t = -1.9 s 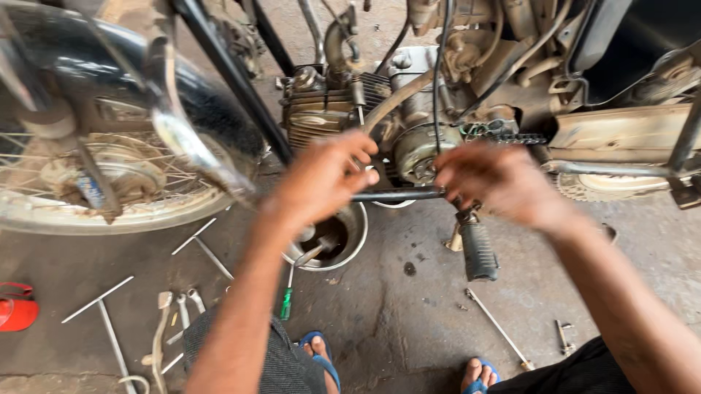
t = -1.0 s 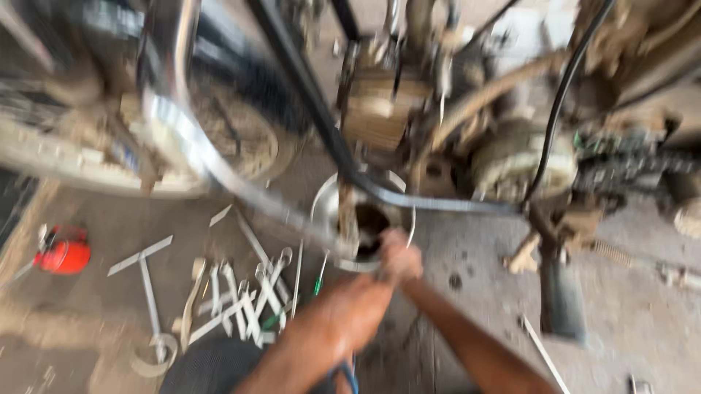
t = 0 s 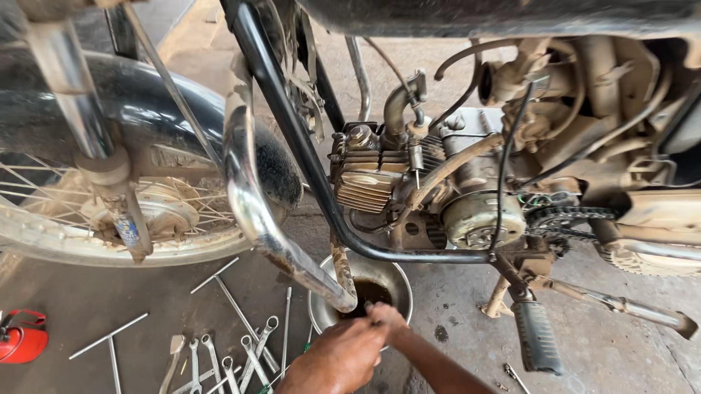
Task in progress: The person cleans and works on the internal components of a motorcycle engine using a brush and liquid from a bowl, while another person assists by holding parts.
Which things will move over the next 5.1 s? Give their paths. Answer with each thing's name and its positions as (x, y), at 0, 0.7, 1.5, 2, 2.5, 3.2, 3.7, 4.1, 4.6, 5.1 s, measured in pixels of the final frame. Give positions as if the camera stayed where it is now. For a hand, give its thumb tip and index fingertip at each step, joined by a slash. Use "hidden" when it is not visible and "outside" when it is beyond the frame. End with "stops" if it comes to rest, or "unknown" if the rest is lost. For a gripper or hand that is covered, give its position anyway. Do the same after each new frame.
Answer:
wooden-handled cleaning brush: (370, 308) (499, 302) (369, 122) (339, 105) (352, 111) (402, 121) (409, 144) (469, 255) (361, 311) (372, 305)
left hand: (372, 355)/(377, 338) (395, 292)/(393, 268) (300, 183)/(229, 129) (323, 196)/(239, 133) (203, 190)/(218, 172) (251, 186)/(257, 178) (257, 184)/(261, 174) (266, 179)/(264, 171) (256, 188)/(257, 175) (251, 184)/(251, 174)
right hand: (367, 318)/(369, 309) (513, 280)/(503, 277) (382, 116)/(382, 113) (345, 130)/(348, 115) (354, 119)/(368, 130) (406, 128)/(422, 113) (406, 140)/(411, 138) (525, 221)/(516, 224) (370, 313)/(368, 303) (381, 302)/(380, 301)

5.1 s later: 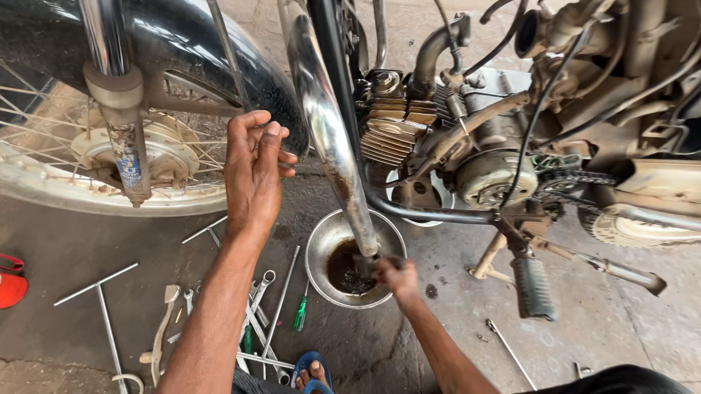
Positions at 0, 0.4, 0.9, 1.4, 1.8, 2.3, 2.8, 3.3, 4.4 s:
wooden-handled cleaning brush: (376, 264) (465, 233) (454, 153) (468, 175) (453, 171) (417, 217) (437, 200) (426, 200) (441, 254)
left hand: (272, 126)/(269, 117) (270, 126)/(269, 119) (174, 127)/(164, 107) outside (321, 206)/(309, 177) (320, 203)/(313, 185) (318, 199)/(311, 182) (316, 195)/(309, 175) (318, 196)/(311, 173)
right hand: (380, 263)/(379, 262) (485, 237)/(471, 230) (507, 178)/(500, 161) (489, 185)/(496, 181) (453, 183)/(453, 171) (414, 204)/(417, 193) (430, 211)/(424, 207) (434, 214)/(428, 210) (454, 259)/(447, 256)

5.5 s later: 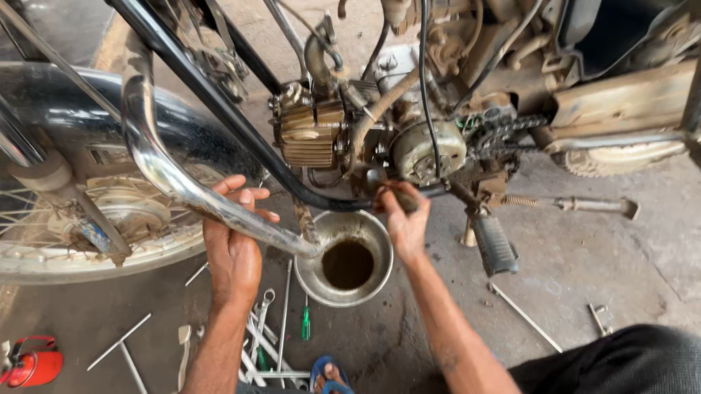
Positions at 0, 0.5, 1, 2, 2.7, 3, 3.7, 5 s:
wooden-handled cleaning brush: (386, 185) (413, 173) (392, 186) (377, 270) (419, 226) (447, 129) (371, 64) (434, 138)
round steel bowl: (343, 257) (343, 257) (343, 257) (363, 266) (364, 256) stops
throttle cable with carburetor slide: (353, 96) (353, 96) (353, 96) (353, 96) (353, 96) (360, 97) hidden (269, 89)
left hand: (242, 194)/(241, 180) (235, 193)/(234, 181) (269, 225)/(266, 220) (348, 302)/(331, 296) (385, 215)/(374, 219) (359, 74)/(318, 71) (262, 104)/(247, 118) (271, 104)/(248, 66)
right hand: (386, 184)/(381, 176) (413, 186)/(410, 179) (398, 185)/(393, 181) (382, 281)/(380, 268) (425, 226)/(418, 219) (458, 142)/(450, 125) (368, 82)/(366, 76) (428, 115)/(431, 118)

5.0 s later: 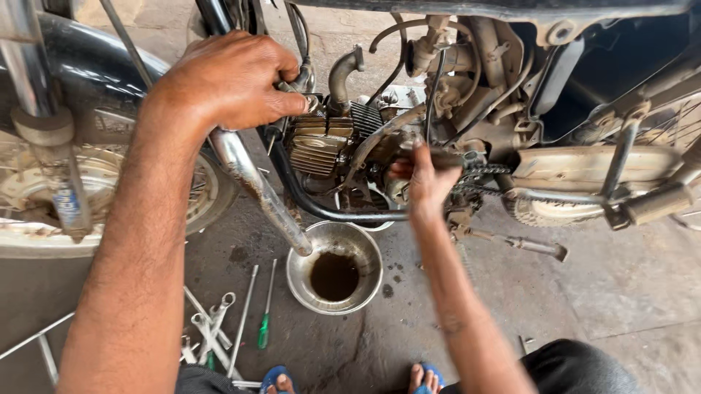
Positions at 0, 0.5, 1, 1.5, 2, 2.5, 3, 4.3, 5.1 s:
wooden-handled cleaning brush: (422, 161) (426, 153) (409, 210) (351, 282) (368, 245) (347, 173) (353, 188) (317, 90) (364, 121)
throttle cable with carburetor slide: (302, 91) (299, 91) (332, 101) (361, 110) stops
left hand: (303, 104)/(286, 68) (298, 102)/(279, 70) (318, 90)/(314, 91) (360, 154)/(349, 124) (340, 300)/(347, 282) (340, 309)/(342, 297) (336, 310)/(339, 295) (340, 306)/(342, 296) (324, 300)/(328, 290)
right hand: (421, 141)/(421, 144) (425, 134)/(421, 135) (411, 209)/(404, 215) (349, 292)/(352, 282) (363, 249)/(361, 245) (346, 166)/(348, 162) (351, 184)/(351, 182) (312, 93)/(319, 90) (359, 126)/(364, 127)

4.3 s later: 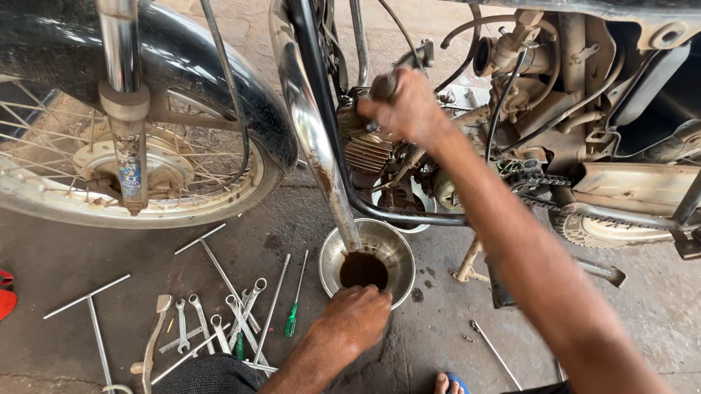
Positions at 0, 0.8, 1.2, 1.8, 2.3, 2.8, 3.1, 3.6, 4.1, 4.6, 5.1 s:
wooden-handled cleaning brush: (381, 96) (425, 132) (409, 274) (367, 290) (357, 262) (332, 252) (296, 196) (334, 179) (332, 169) (338, 121) (329, 146)
round steel bowl: (367, 264) (367, 264) (367, 264) (368, 267) (352, 248) (333, 251) stops
left hand: (375, 318)/(377, 309) (360, 311)/(363, 301) (317, 261)/(304, 261) (340, 292)/(339, 301) (335, 276)/(328, 284) (340, 251)/(344, 258) (295, 207)/(295, 210) (330, 183)/(328, 189) (330, 175)/(330, 183) (329, 128)/(330, 137) (326, 137)/(327, 134)
right hand: (377, 99)/(383, 97) (421, 137)/(424, 138) (416, 270)/(412, 269) (365, 298)/(367, 284) (387, 262)/(382, 263) (330, 291)/(332, 255) (372, 312)/(382, 283) (401, 325)/(408, 303) (399, 332)/(403, 313) (404, 337)/(404, 317) (403, 337)/(407, 319)

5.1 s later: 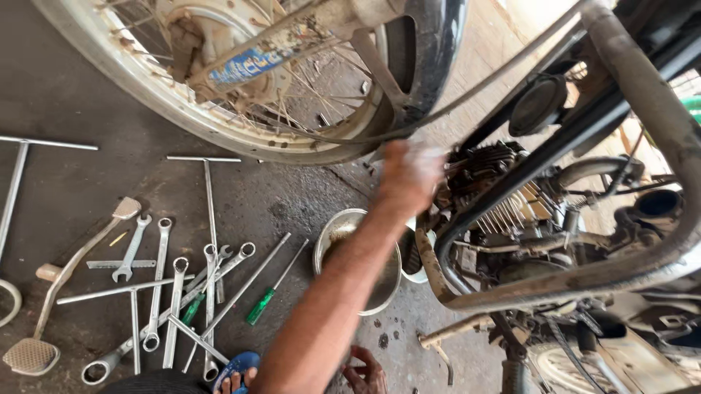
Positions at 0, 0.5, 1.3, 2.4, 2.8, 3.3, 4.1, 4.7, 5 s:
wooden-handled cleaning brush: (441, 166) (439, 164) (437, 159) (466, 144) (475, 140) (439, 166) (334, 237) hidden hidden
round steel bowl: (357, 262) (357, 262) (357, 262) (357, 262) (357, 262) (357, 262) (357, 262) (367, 257) (380, 264)
left hand: (448, 158)/(447, 153) (434, 162)/(427, 164) (434, 153)/(431, 152) (452, 142)/(445, 145) (471, 148)/(469, 135) (436, 176)/(423, 190) (335, 240)/(324, 236) (337, 236)/(335, 225) (370, 228)/(364, 222)
right hand: (344, 365)/(352, 347) (339, 368)/(347, 346) (336, 368)/(345, 347) (325, 368)/(336, 346) (322, 369)/(332, 346) (319, 371)/(329, 348) (356, 284)/(364, 268) (318, 271)/(329, 260) (328, 270)/(332, 263)

